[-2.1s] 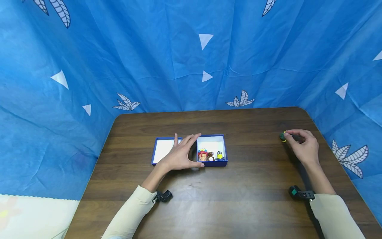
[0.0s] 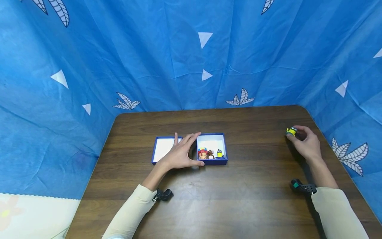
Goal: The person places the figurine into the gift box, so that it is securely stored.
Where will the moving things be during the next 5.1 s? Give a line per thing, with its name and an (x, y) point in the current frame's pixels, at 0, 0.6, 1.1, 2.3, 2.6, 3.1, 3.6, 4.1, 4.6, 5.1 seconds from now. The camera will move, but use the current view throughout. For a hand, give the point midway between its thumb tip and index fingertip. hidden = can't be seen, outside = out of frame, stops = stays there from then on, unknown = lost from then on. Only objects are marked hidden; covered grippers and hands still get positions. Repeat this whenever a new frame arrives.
yellow minion figurine: (291, 131) (288, 131) (284, 131) (264, 132) (259, 133) (252, 133) (244, 133) (233, 134) (222, 135) (213, 141)
right hand: (295, 130) (291, 129) (285, 130) (265, 131) (260, 132) (252, 132) (244, 133) (234, 134) (223, 136) (213, 142)

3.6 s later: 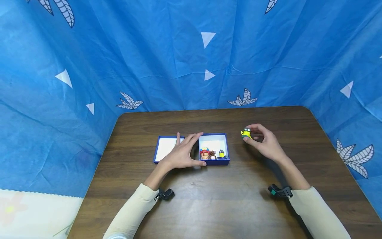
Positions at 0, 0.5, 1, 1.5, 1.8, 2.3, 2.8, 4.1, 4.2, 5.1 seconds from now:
yellow minion figurine: (247, 133) (235, 134) (224, 135) (215, 141) (213, 142) (214, 144) (215, 144) (214, 143) (214, 143) hidden
blue box lid with white interior: (169, 149) (169, 149) (169, 149) (169, 149) (169, 149) (169, 149) (169, 149) (169, 150) (169, 150) (169, 142)
right hand: (247, 134) (236, 134) (225, 136) (215, 142) (213, 143) (213, 144) (214, 145) (178, 150) (178, 150) (180, 139)

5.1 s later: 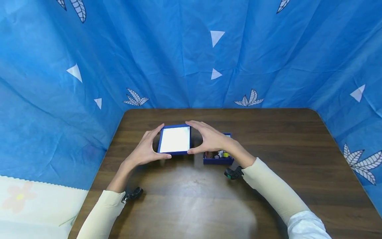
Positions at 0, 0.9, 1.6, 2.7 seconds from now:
blue box lid with white interior: (175, 139) (203, 136) (223, 139) (222, 133)
left hand: (166, 141) (194, 136) (209, 141) (203, 139)
right hand: (185, 137) (218, 136) (239, 140) (240, 134)

